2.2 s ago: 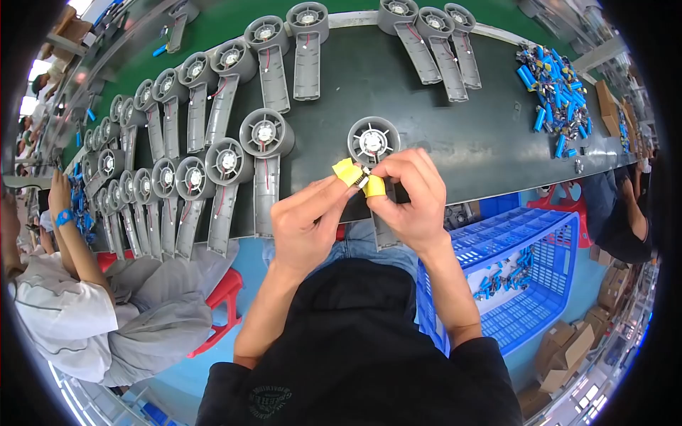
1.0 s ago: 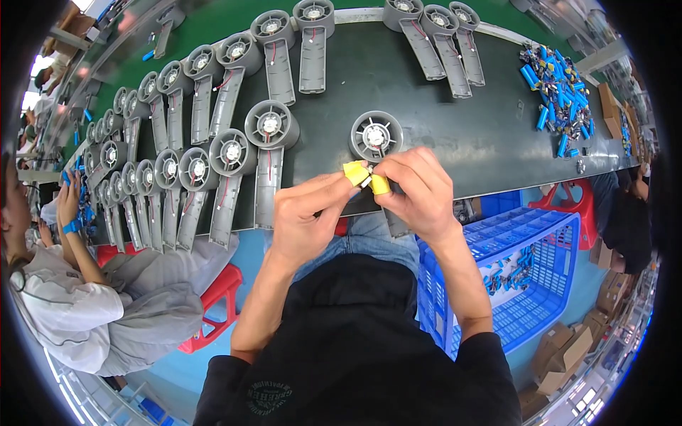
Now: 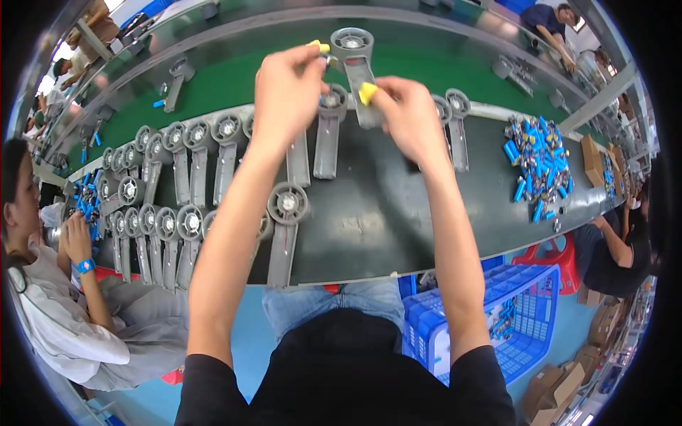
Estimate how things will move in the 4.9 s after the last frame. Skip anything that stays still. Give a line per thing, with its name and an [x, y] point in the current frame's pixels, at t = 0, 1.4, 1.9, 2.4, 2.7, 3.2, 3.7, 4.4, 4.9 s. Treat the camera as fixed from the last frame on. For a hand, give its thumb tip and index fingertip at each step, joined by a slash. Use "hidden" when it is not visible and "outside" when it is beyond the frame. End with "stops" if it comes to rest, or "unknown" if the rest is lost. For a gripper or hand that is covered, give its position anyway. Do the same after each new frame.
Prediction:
gray fan housing: [357, 69] [285, 48] stops
gray fan housing: hidden [484, 83] [392, 233] [390, 232] [393, 232] [392, 232] [393, 231] [389, 236] [389, 236]
blue battery with circuit board: [325, 62] [261, 60] stops
blue battery with circuit board: hidden hidden hidden hidden hidden hidden [523, 180] [332, 250] [372, 241]
left hand: [321, 62]/[318, 51] [359, 213]/[352, 190] [400, 232]/[381, 186] [391, 230]/[377, 187] [394, 231]/[379, 188] [395, 231]/[380, 188] [395, 229]/[378, 186] [341, 251]/[346, 225] [370, 251]/[370, 240]
right hand: [374, 91]/[371, 86] [482, 111]/[499, 111] [527, 181]/[536, 172] [532, 167]/[537, 151] [532, 170]/[530, 163] [518, 186]/[518, 173] [528, 192]/[528, 180] [426, 261]/[430, 243] [395, 248]/[397, 232]

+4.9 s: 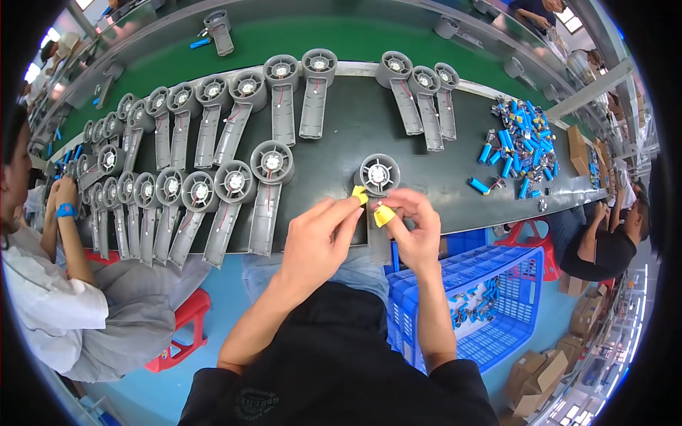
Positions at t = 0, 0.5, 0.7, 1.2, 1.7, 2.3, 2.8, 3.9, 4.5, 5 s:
gray fan housing: [378, 197] [378, 197] [378, 197] [378, 197] [378, 197] [378, 197] [378, 197] [330, 82] [281, 24] [254, 10]
gray fan housing: [453, 29] [453, 29] [453, 29] [453, 29] [453, 29] [453, 29] [453, 29] [453, 29] [386, 18] [380, 118]
blue battery with circuit board: [359, 204] [365, 204] [364, 199] [359, 208] [358, 208] [358, 212] [359, 212] [297, 104] [272, 26] [235, 38]
left hand: [356, 215]/[356, 204] [359, 213]/[362, 200] [358, 215]/[359, 200] [355, 223]/[353, 207] [351, 223]/[353, 204] [349, 224]/[356, 208] [349, 225]/[357, 206] [312, 110]/[294, 71] [281, 32]/[262, 15] [360, 149]/[317, 99]
right hand: [382, 215]/[384, 198] [375, 216]/[374, 204] [372, 218]/[374, 205] [368, 221]/[374, 207] [367, 221]/[373, 207] [366, 222]/[373, 208] [370, 216]/[376, 206] [452, 73]/[444, 68] [401, 36]/[411, 24] [403, 164]/[418, 140]

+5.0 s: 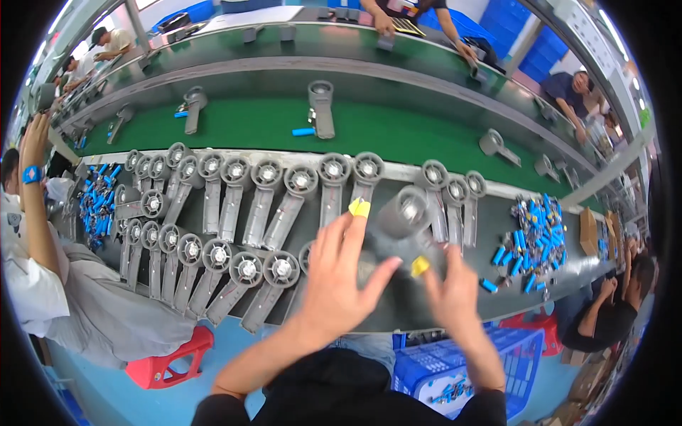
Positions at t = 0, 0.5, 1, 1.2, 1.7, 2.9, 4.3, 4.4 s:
gray fan housing: [410, 229] [397, 292] [406, 307] [406, 307] [397, 290] [388, 291] stops
blue battery with circuit board: [489, 285] [490, 285] [502, 285] [460, 322] [369, 314] [387, 309] stops
left hand: [392, 264]/[362, 217] [398, 289]/[388, 247] [407, 292]/[410, 274] [430, 322]/[445, 303] [365, 305]/[375, 285] [378, 304]/[377, 299] [365, 312]/[371, 297] [365, 312]/[371, 297]
right hand: [423, 268]/[439, 248] [499, 290]/[503, 276] [502, 289]/[508, 277] [462, 311]/[472, 301] [417, 320]/[419, 305] [388, 309]/[389, 300] stops

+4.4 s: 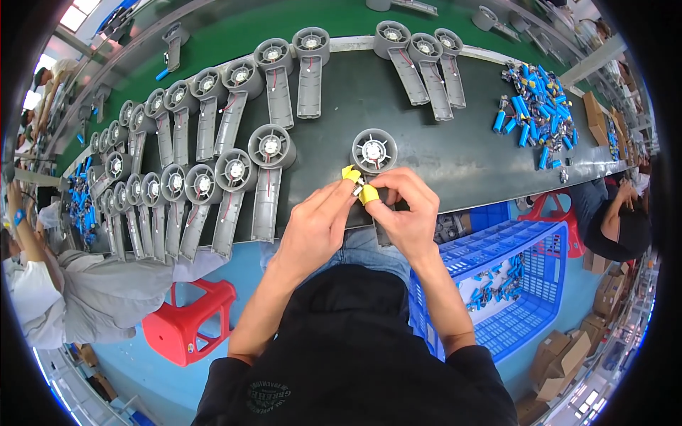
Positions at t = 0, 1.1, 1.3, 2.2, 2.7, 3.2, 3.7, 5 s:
gray fan housing: [376, 176] [376, 176] [376, 176] [376, 176] [344, 80] [232, 2] [173, 19] [173, 19]
gray fan housing: [397, 3] [397, 3] [397, 3] [397, 3] [397, 3] [327, 10] [378, 72] [380, 177]
blue battery with circuit board: [358, 186] [349, 192] [349, 191] [344, 188] [237, 37] [221, 4] [199, 10] [152, 35]
left hand: [350, 202]/[352, 181] [345, 206]/[359, 186] [349, 206]/[359, 184] [342, 199]/[350, 180] [321, 96]/[313, 73] [241, 13]/[225, 5] [225, 36]/[214, 26] [388, 154]/[380, 127]
right hand: [373, 198]/[374, 183] [370, 201]/[375, 185] [371, 198]/[376, 186] [381, 201]/[386, 179] [363, 127]/[357, 109] [344, 21]/[350, 0] [390, 105]/[410, 85] [523, 110]/[523, 93]

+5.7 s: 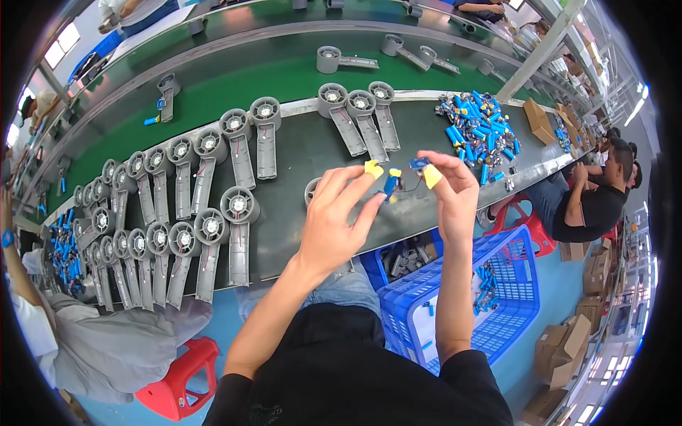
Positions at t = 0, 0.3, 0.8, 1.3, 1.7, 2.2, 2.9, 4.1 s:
blue battery with circuit board: [394, 181] [382, 201] [386, 200] [349, 220] [292, 242] [323, 243] [315, 233] [312, 252]
blue battery with circuit board: [391, 192] [398, 179] [404, 192] [373, 204] stops
left hand: [376, 199]/[372, 179] [390, 205]/[381, 165] [384, 199]/[381, 174] [344, 222]/[347, 196] [300, 238]/[302, 225] [339, 245]/[329, 241] [316, 243]/[313, 235] [306, 245]/[306, 227]
right hand: [431, 169]/[427, 157] [438, 169]/[431, 159] [436, 177]/[432, 169] [389, 211]/[380, 193] [342, 245]/[343, 231] [339, 219]/[331, 222] [333, 234]/[325, 223] [324, 236]/[321, 225]

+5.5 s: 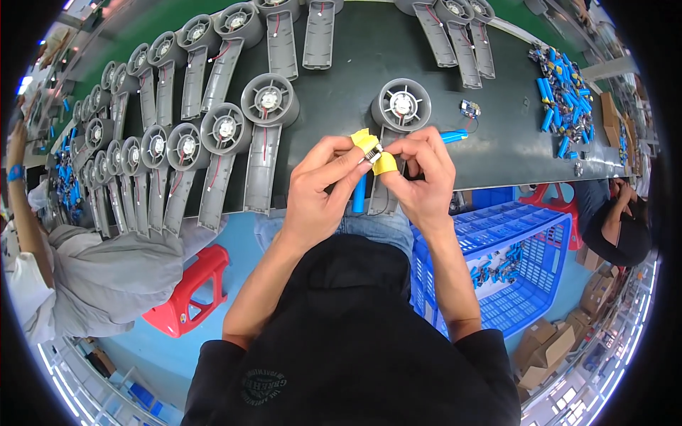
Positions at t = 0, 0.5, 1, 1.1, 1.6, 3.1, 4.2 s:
gray fan housing: hidden hidden hidden hidden hidden outside [397, 160]
blue battery with circuit board: [362, 183] [362, 186] [361, 186] [360, 187] [360, 191] outside outside
left hand: [365, 169]/[365, 152] [363, 171]/[366, 154] [363, 171]/[368, 156] [362, 170]/[368, 157] [361, 174]/[369, 158] outside [422, 154]/[441, 95]
right hand: [385, 167]/[389, 150] [382, 166]/[390, 152] [381, 167]/[390, 155] [381, 165]/[389, 155] [386, 164]/[390, 157] outside [478, 139]/[481, 121]

